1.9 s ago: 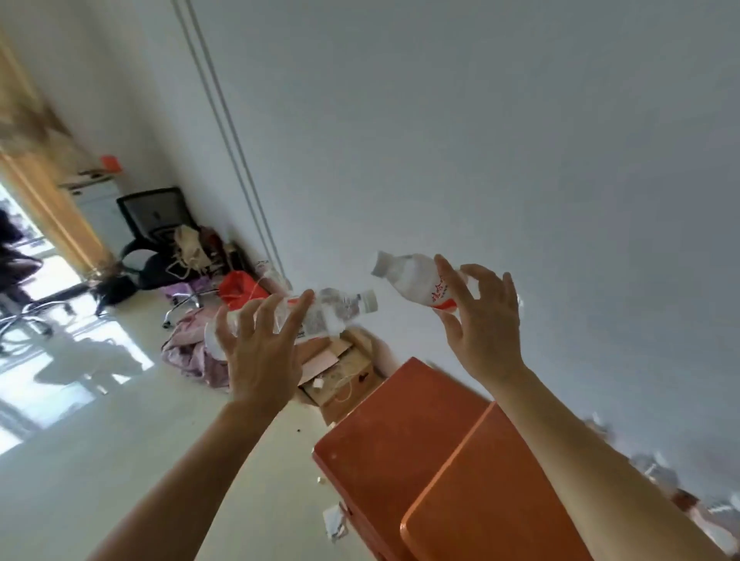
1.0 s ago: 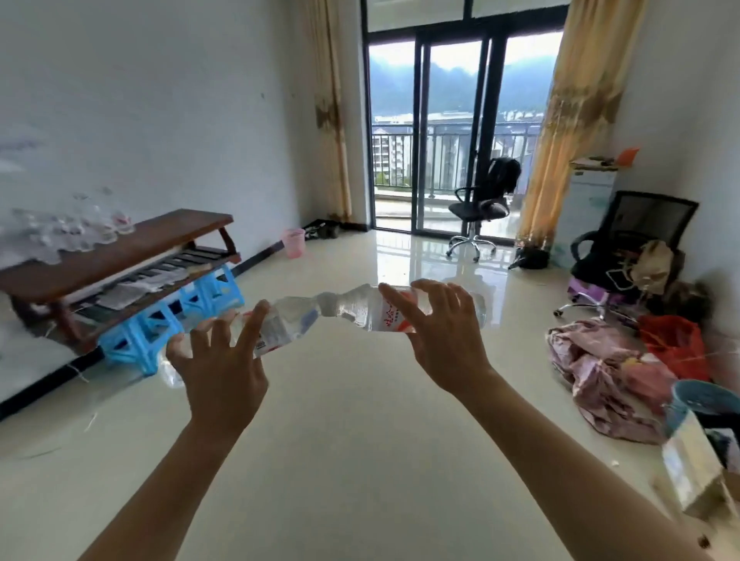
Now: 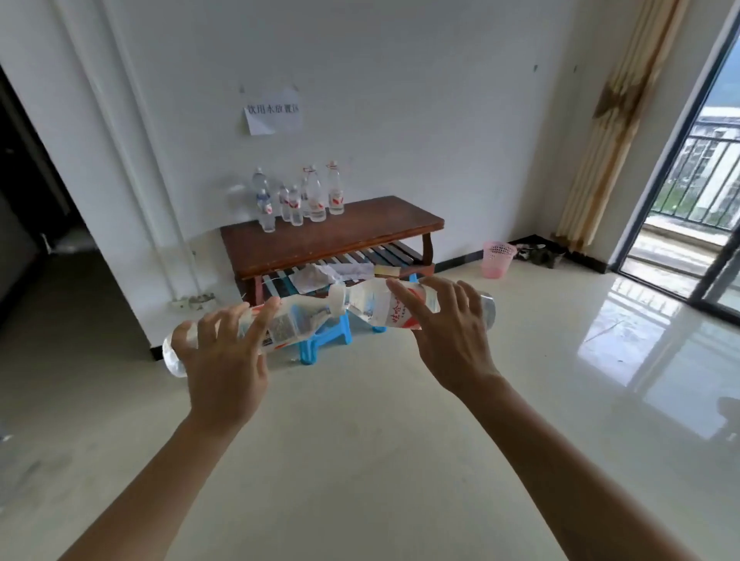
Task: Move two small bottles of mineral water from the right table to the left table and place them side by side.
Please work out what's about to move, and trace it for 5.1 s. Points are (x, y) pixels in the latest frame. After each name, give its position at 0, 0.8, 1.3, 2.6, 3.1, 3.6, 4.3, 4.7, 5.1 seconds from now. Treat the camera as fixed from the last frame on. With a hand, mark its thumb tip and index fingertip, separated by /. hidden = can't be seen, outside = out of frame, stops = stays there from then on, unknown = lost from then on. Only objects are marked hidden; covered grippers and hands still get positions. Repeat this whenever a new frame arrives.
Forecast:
small red-label water bottle: (254, 330) (300, 205) (292, 188) (278, 212) (276, 215) (276, 213) hidden hidden hidden
small red-label water bottle: (405, 304) (370, 199) (347, 178) (302, 205) (297, 210) (296, 206) hidden hidden hidden
left hand: (253, 351)/(265, 299) (298, 220)/(307, 192) (292, 201)/(294, 178) (285, 214)/(271, 211) (284, 219)/(271, 213) (296, 216)/(291, 227) (400, 175)/(403, 163) (504, 190)/(520, 167) (683, 286)/outside
right hand: (416, 333)/(399, 277) (371, 217)/(363, 185) (353, 189)/(342, 165) (299, 210)/(306, 200) (295, 213)/(300, 206) (322, 210)/(329, 205) (420, 184)/(437, 173) (517, 203)/(546, 184) (674, 313)/outside

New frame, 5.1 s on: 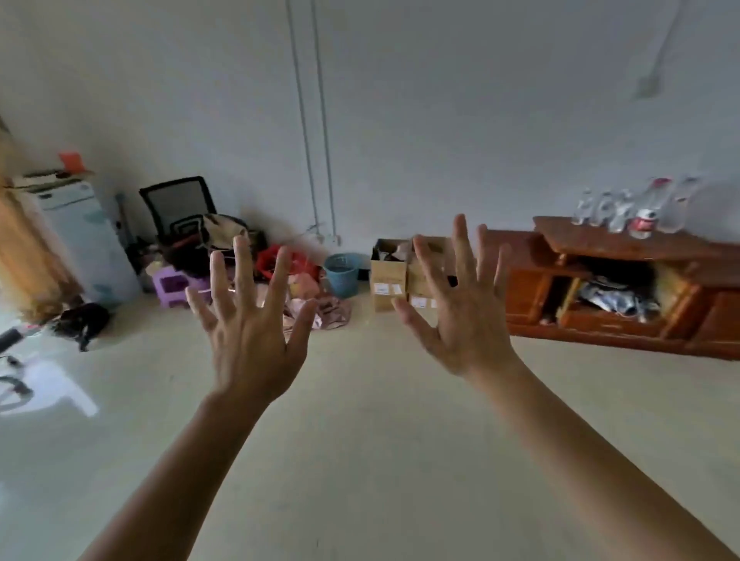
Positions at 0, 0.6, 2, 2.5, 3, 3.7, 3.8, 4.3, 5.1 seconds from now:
small red-label water bottle: (583, 208) (583, 208) (583, 208) (583, 208) (583, 208) (586, 210) (587, 210) (586, 200) (593, 112)
small red-label water bottle: (620, 215) (620, 215) (620, 215) (620, 215) (620, 215) (633, 215) (633, 215) (632, 198) (646, 101)
left hand: (312, 303)/(286, 254) (590, 228)/(587, 197) (647, 156)/(638, 143) (625, 163)/(610, 160) (609, 187)/(597, 173) (598, 211)/(579, 208) (598, 211)/(580, 208) (593, 202)/(580, 198) (595, 119)/(600, 100)
right hand: (403, 293)/(424, 230) (664, 247)/(714, 210) (687, 159)/(708, 143) (649, 169)/(665, 152) (629, 191)/(647, 175) (621, 219)/(643, 212) (622, 219)/(642, 212) (623, 199)/(641, 196) (643, 109)/(661, 89)

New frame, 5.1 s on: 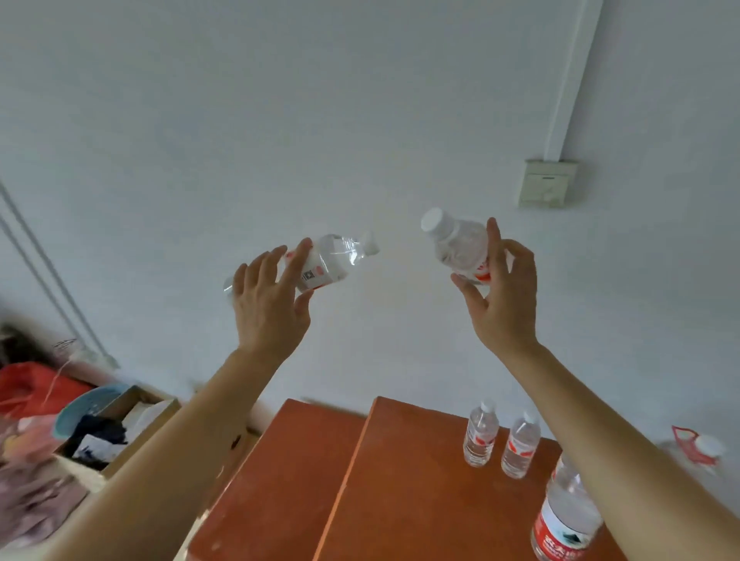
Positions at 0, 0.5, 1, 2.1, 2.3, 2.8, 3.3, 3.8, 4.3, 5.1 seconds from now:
small red-label water bottle: (306, 266) outside hidden hidden hidden hidden hidden hidden hidden hidden
small red-label water bottle: (468, 249) (127, 334) hidden hidden hidden hidden hidden hidden hidden hidden
left hand: (307, 291)/(301, 242) outside unknown
right hand: (458, 272)/(498, 220) (139, 361)/(124, 278) unknown

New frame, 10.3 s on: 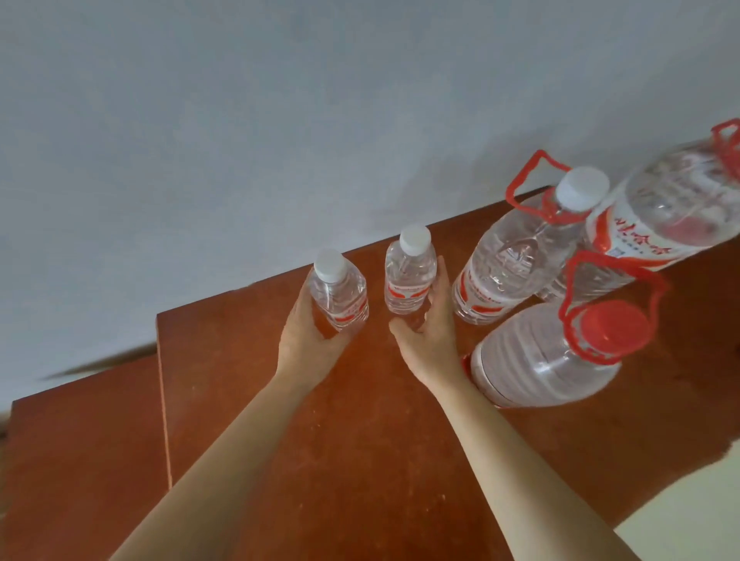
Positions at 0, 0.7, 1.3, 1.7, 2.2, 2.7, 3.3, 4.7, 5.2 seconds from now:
small red-label water bottle: (340, 293) (288, 396) outside hidden hidden hidden hidden hidden hidden
small red-label water bottle: (409, 272) (408, 360) (188, 380) hidden hidden hidden hidden hidden hidden
left hand: (365, 321)/(322, 274) (320, 417)/(277, 394) outside unknown
right hand: (392, 322)/(436, 258) (374, 370)/(424, 340) (154, 447)/(206, 325) unknown

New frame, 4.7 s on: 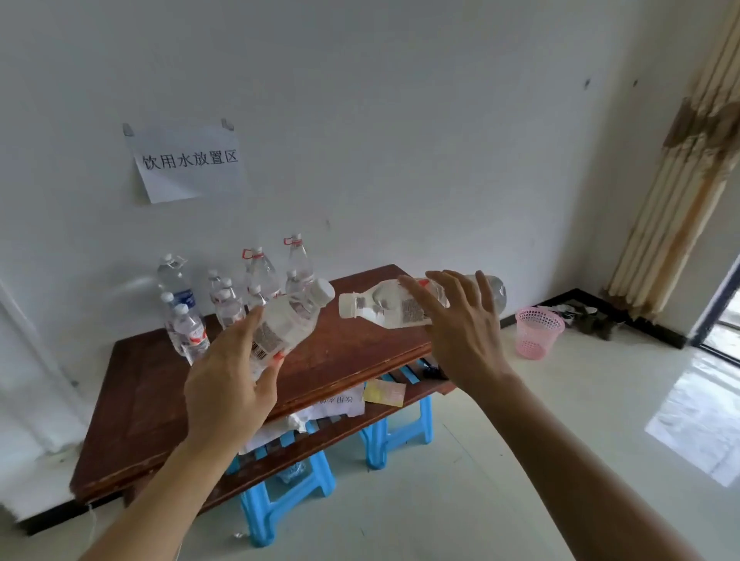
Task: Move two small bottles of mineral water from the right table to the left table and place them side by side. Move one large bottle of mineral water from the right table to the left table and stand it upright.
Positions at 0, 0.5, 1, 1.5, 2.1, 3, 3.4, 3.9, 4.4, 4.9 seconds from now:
small red-label water bottle: (281, 327) (299, 257) (310, 284) (295, 303) (302, 283) hidden hidden hidden hidden hidden
small red-label water bottle: (419, 302) (365, 256) (355, 261) (320, 285) (327, 282) hidden hidden hidden hidden hidden
left hand: (279, 354)/(257, 311) (313, 273)/(292, 255) (322, 295)/(305, 284) (308, 307)/(283, 303) (309, 276)/(286, 272) (391, 149)/(381, 123) (613, 160)/(612, 108) unknown
right hand: (430, 325)/(412, 273) (368, 273)/(362, 239) (355, 269)/(359, 254) (320, 292)/(324, 280) (323, 288)/(329, 272) (438, 157)/(459, 121) (713, 192)/outside unknown

